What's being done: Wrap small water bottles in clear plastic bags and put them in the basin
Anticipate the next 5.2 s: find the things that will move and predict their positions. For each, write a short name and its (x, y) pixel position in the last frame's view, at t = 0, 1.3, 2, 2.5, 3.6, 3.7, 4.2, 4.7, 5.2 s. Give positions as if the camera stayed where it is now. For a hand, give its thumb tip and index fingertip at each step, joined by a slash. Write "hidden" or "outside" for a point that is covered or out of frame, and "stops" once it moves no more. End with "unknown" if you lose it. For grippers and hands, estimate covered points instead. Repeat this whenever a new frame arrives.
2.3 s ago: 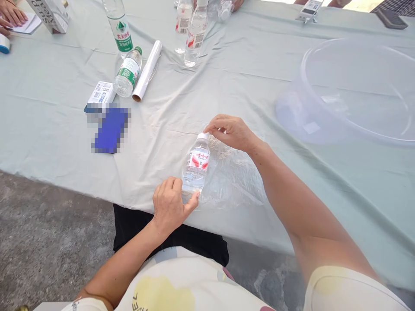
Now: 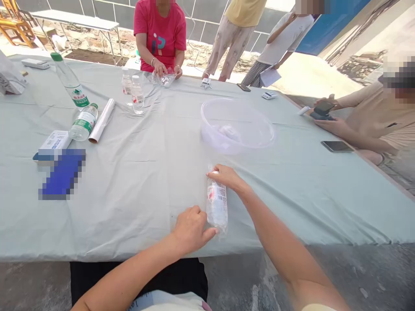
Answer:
small red-label water bottle: (217, 202) (158, 166) (151, 156) (171, 117) (176, 112) stops
clear plastic wrap sheet: (217, 200) (158, 164) (151, 153) (172, 115) (176, 108) stops
clear plastic wrap sheet: hidden hidden hidden hidden hidden hidden (228, 137) (172, 146) (158, 159)
left hand: (215, 230)/(206, 224) (143, 157)/(150, 165) (135, 159)/(131, 151) (131, 157)/(138, 153) (139, 159)/(145, 159) (139, 159)/(145, 159) (141, 160)/(146, 160) (148, 160)/(158, 158) (150, 165)/(144, 163)
right hand: (208, 175)/(214, 176) (150, 147)/(160, 152) (151, 135)/(162, 142) (174, 105)/(180, 108) (227, 139)/(227, 133) (232, 136)/(231, 133) (228, 139)/(225, 133) (176, 150)/(182, 154) (168, 172)/(173, 171)

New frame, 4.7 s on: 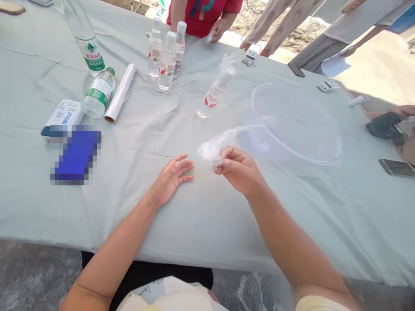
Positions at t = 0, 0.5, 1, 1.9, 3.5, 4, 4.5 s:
clear plastic wrap sheet: (214, 148) (190, 158) (195, 162) (186, 176) (205, 198) (203, 202) (211, 195)
left hand: (180, 162)/(188, 157) (179, 165)/(171, 162) (174, 168)/(179, 145) (171, 156)/(166, 156) (169, 159)/(166, 158) (181, 190)/(188, 178) (179, 205)/(178, 168)
right hand: (221, 156)/(225, 159) (200, 177)/(203, 174) (199, 174)/(196, 174) (192, 190)/(187, 168) (179, 190)/(182, 160) (181, 191)/(179, 162) (222, 162)/(224, 155)

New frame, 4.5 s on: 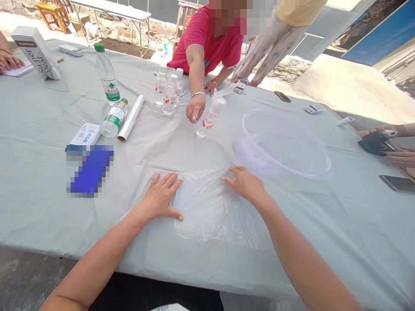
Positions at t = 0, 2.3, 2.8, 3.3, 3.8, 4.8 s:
small red-label water bottle: (179, 84) hidden (187, 199) (192, 200) (188, 200) (189, 204)
clear plastic wrap sheet: (213, 207) (196, 213) (196, 213) (207, 207) stops
left hand: (183, 219)/(182, 182) (183, 218)/(179, 177) (169, 178)/(172, 169) (186, 170)/(186, 171) (180, 134)/(182, 137) (178, 236)/(175, 243)

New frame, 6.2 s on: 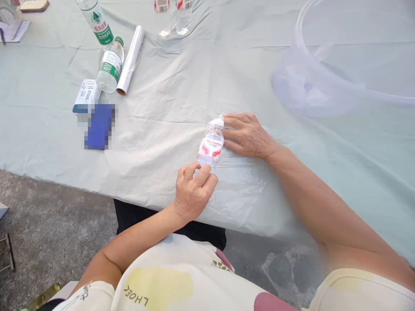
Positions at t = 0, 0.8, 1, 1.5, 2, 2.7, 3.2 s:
small red-label water bottle: (211, 148) (232, 165) (230, 164) (231, 163) (235, 165) (233, 164) (248, 174)
clear plastic wrap sheet: (233, 168) (249, 164) (247, 169) (247, 174) (247, 169) (243, 173) (250, 172)
left hand: (208, 176)/(210, 184) (228, 196)/(231, 201) (234, 202)/(230, 203) (230, 212)/(230, 214) (226, 211)/(235, 215) (221, 191)/(221, 175) (217, 194)/(246, 197)
right hand: (221, 141)/(216, 140) (278, 106)/(274, 104) (340, 88)/(320, 88) (264, 129)/(255, 130) (265, 105)/(266, 112) (249, 129)/(244, 130) (269, 144)/(265, 132)

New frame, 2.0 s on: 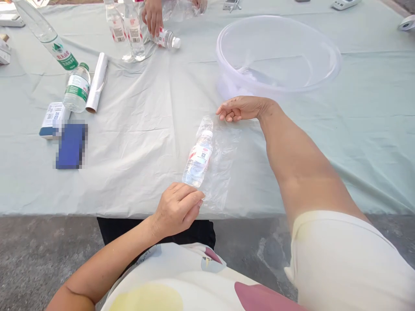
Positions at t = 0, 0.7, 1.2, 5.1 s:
small red-label water bottle: (198, 160) (200, 160) (215, 167) (168, 38)
clear plastic wrap sheet: (213, 162) (208, 166) (215, 165) (168, 35)
left hand: (197, 200)/(205, 202) (197, 186)/(192, 171) (192, 189)/(215, 185) (167, 132)/(176, 131)
right hand: (216, 109)/(218, 114) (205, 129)/(203, 130) (224, 139)/(221, 130) (258, 31)/(261, 33)

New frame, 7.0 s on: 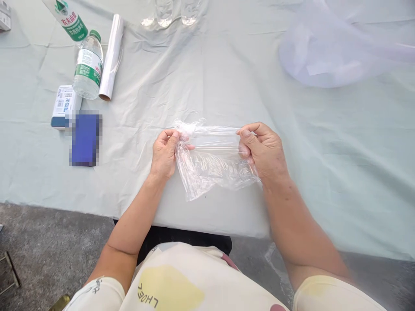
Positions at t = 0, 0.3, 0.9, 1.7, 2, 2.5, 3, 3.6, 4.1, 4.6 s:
clear plastic wrap sheet: (213, 160) (218, 154) (235, 179) (246, 196) (234, 183) (227, 173) (233, 165) (222, 167) (222, 179) (222, 181)
left hand: (184, 129)/(180, 137) (173, 129)/(163, 133) (200, 154)/(194, 151) (222, 163)/(216, 163) (211, 137)/(204, 149) (199, 154)/(194, 147) (210, 142)/(212, 160) (180, 121)/(178, 115) (204, 181)/(207, 154) (200, 184)/(205, 145)
right hand: (238, 128)/(241, 136) (262, 118)/(266, 128) (289, 121)/(272, 131) (230, 163)/(233, 153) (221, 170)/(217, 131) (236, 146)/(231, 137) (258, 141)/(267, 141) (246, 141)/(240, 143) (232, 146)/(240, 143) unknown

